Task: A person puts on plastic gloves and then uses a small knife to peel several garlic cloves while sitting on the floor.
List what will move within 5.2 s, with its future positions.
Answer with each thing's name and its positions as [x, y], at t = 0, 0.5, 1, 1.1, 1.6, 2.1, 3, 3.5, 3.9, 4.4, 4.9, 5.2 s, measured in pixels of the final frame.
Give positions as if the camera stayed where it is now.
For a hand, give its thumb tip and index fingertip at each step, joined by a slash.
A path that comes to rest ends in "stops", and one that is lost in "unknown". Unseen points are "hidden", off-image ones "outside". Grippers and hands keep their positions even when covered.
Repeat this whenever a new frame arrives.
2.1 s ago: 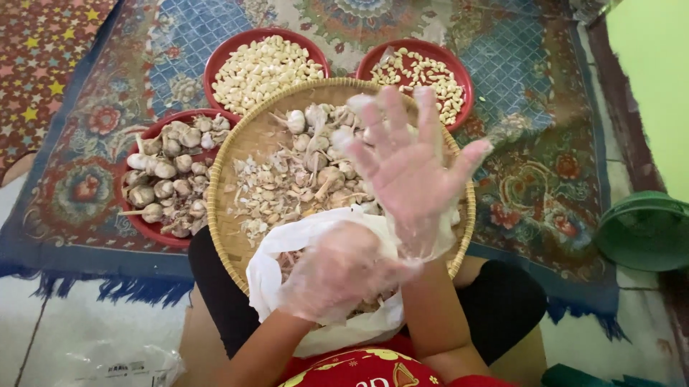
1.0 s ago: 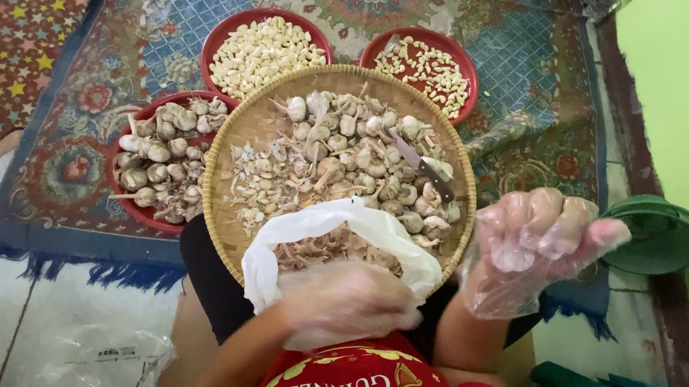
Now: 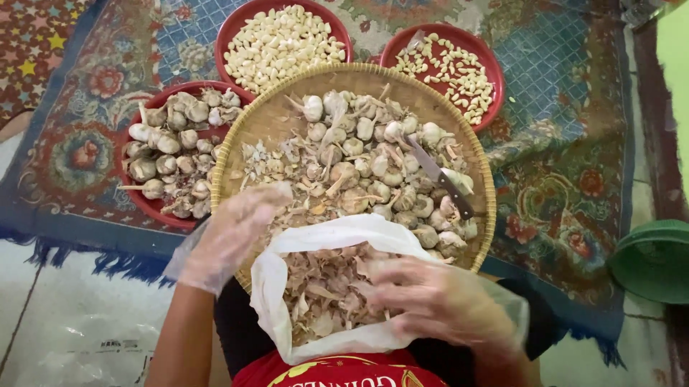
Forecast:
small knife with black handle: [439, 177] [435, 170] [432, 171] [433, 173] [452, 170] [473, 188] [468, 188] [463, 187] [461, 188] [440, 202] [406, 234] [391, 229]
white plastic bag of garlic skins: [344, 288] [357, 294] [359, 289] [359, 289] [359, 289] [359, 289] [359, 289] [359, 289] [359, 289] [361, 287] [347, 288] [342, 293]
left hand: [277, 214]/[293, 199] [317, 243]/[323, 242] [311, 218]/[313, 214] [311, 207]/[308, 193] [343, 205]/[341, 159] [309, 151]/[305, 124] [308, 191]/[297, 136] [316, 204]/[318, 184] [307, 193]/[309, 163] [299, 306]/[295, 229] [277, 276]/[280, 244] [279, 287]/[296, 259]
right hand: [391, 331]/[367, 295] [439, 187]/[451, 166] [444, 190]/[453, 166] [440, 199]/[449, 174] [447, 198]/[455, 179] [470, 208]/[473, 214] [456, 205]/[458, 198] [453, 209]/[451, 205] [452, 212]/[450, 205] [438, 215]/[436, 212] [404, 271]/[407, 244] [397, 264]/[397, 245]

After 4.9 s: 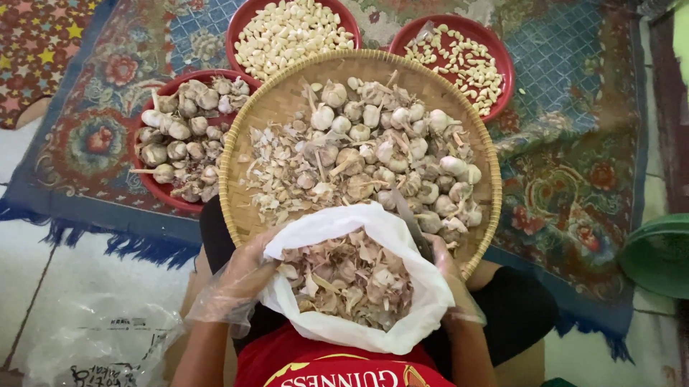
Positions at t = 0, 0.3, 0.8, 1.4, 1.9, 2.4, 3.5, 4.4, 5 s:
small knife with black handle: [413, 226] [399, 221] [452, 188] [338, 120] [431, 217] [401, 179] [469, 203] [450, 261] [483, 204]
white plastic bag of garlic skins: [353, 277] [348, 282] [362, 281] [362, 284] [355, 281] [355, 281] [371, 296] [363, 279] [368, 277]
left hand: [284, 262]/[288, 231] [286, 273]/[304, 246] [302, 273]/[314, 269] [305, 288]/[319, 265] [314, 201]/[318, 162] [341, 204]/[365, 173] [378, 231]/[393, 234] [312, 239]/[317, 243] [340, 182]/[352, 165]
right hand: [410, 263]/[414, 237] [403, 255]/[404, 237] [439, 207]/[439, 201] [344, 145]/[346, 132] [423, 238]/[428, 232] [400, 205]/[402, 185] [457, 227]/[456, 232] [457, 277]/[437, 252] [476, 221]/[467, 211]

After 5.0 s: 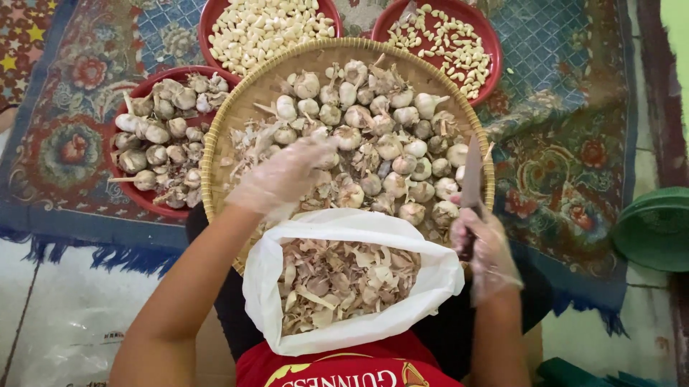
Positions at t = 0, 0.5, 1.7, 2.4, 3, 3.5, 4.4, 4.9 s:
small knife with black handle: [472, 191] [463, 193] [364, 179] [354, 148] [402, 171] [381, 242] [366, 211] [339, 205]
whole garlic bulb: [327, 160] [336, 159] [337, 159] [340, 153] [296, 158] [299, 157] [334, 192] [335, 183]
left hand: [320, 177]/[332, 158] [328, 163]/[340, 158] [342, 149]/[350, 156] [350, 158]/[347, 139] [292, 151]/[292, 127] [273, 141]/[291, 125] [295, 186]/[346, 175] [291, 151]/[354, 174]
right hand: [464, 210]/[456, 200] [451, 212]/[446, 199] [373, 190]/[364, 149] [361, 178]/[367, 144] [411, 184]/[399, 162] [397, 265]/[365, 223] [369, 236]/[346, 180] [357, 237]/[347, 171]

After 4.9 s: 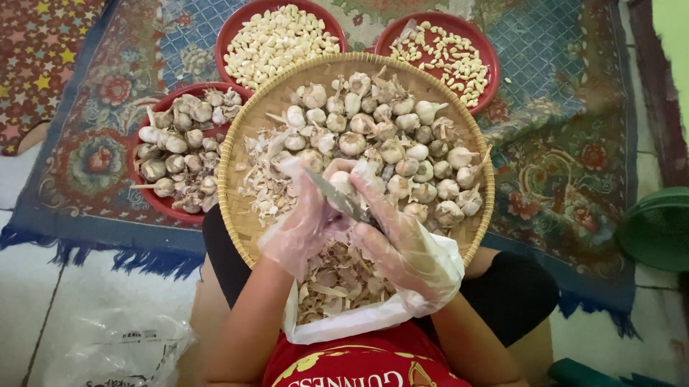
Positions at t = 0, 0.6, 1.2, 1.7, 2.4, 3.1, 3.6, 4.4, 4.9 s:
small knife with black handle: [344, 202] [348, 200] [361, 198] [352, 202] [359, 199] [342, 193] [385, 199] [389, 213] [338, 202]
whole garlic bulb: [341, 188] [338, 190] [339, 186] [338, 192] [338, 191] [334, 195] [331, 201] [320, 189] [333, 202]
left hand: [300, 156]/[359, 179] [322, 178]/[335, 208] [334, 170]/[348, 178] [326, 159]/[345, 177] [315, 171]/[341, 195] [339, 209]/[352, 176] [341, 210]/[348, 188] [332, 208]/[329, 167] [340, 229]/[349, 185]
right hand: [362, 230]/[351, 171] [363, 227]/[350, 179] [369, 219]/[359, 182] [359, 222]/[354, 177] [367, 217]/[356, 175] [365, 224]/[355, 185] [383, 210]/[377, 177] [398, 233]/[376, 200] [357, 220]/[349, 175]

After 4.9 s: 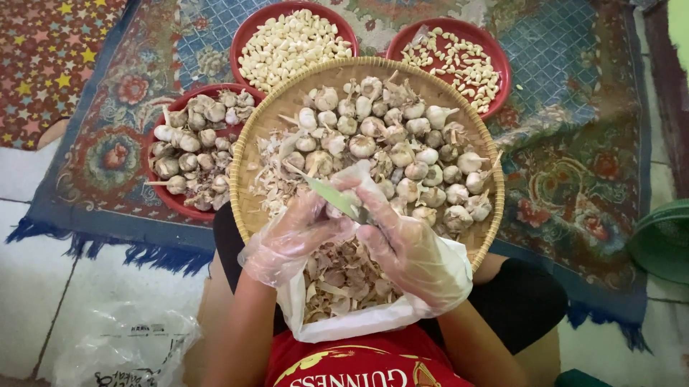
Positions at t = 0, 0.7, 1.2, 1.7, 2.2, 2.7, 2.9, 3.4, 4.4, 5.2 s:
small knife with black handle: [347, 204] [383, 243] [356, 225] [377, 227] [385, 251] [387, 235] [374, 230] [368, 225] [357, 224] [355, 221]
whole garlic bulb: [341, 204] [327, 201] [346, 215] [348, 219] [317, 197] [336, 206] [328, 197] [323, 196] [345, 217] [341, 217]
left hand: [347, 231]/[358, 187] [331, 217]/[335, 175] [347, 239]/[352, 207] [347, 237]/[360, 206] [318, 207]/[320, 176] [343, 231]/[342, 185] [340, 221]/[335, 181] [332, 215]/[325, 181] [345, 237]/[351, 200] [344, 235]/[348, 201]
right hand: [365, 222]/[358, 178] [396, 250]/[366, 232] [370, 252]/[367, 202] [380, 235]/[373, 201] [392, 264]/[367, 231] [386, 248]/[372, 213] [389, 261]/[375, 227] [390, 262]/[377, 224] [370, 249]/[366, 208] [374, 248]/[362, 205]

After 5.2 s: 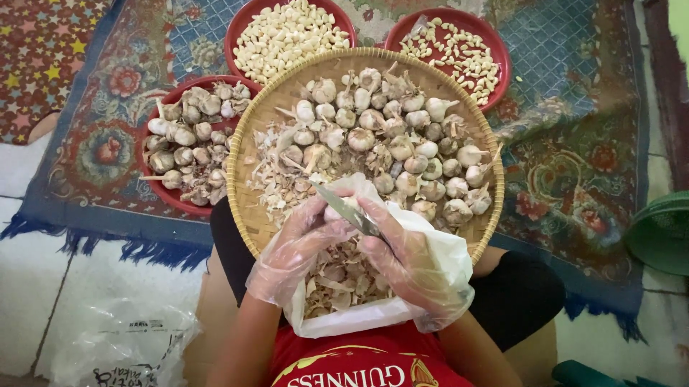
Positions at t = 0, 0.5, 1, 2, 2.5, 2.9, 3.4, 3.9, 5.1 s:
small knife with black handle: [355, 216] [393, 200] [373, 225] [374, 226] [379, 243] [359, 224] [395, 227] [380, 232] [368, 226]
left hand: [344, 231]/[348, 195] [334, 220]/[339, 192] [348, 231]/[347, 178] [358, 247]/[355, 211] [343, 235]/[342, 191] [354, 240]/[355, 204] [343, 236]/[340, 198] [353, 240]/[351, 204] [367, 247]/[355, 200]
right hand: [374, 244]/[362, 201] [399, 217]/[380, 188] [387, 250]/[368, 210] [379, 237]/[368, 204] [390, 262]/[368, 236] [369, 252]/[355, 216] [402, 237]/[383, 218] [378, 253]/[367, 212] [374, 248]/[365, 213]

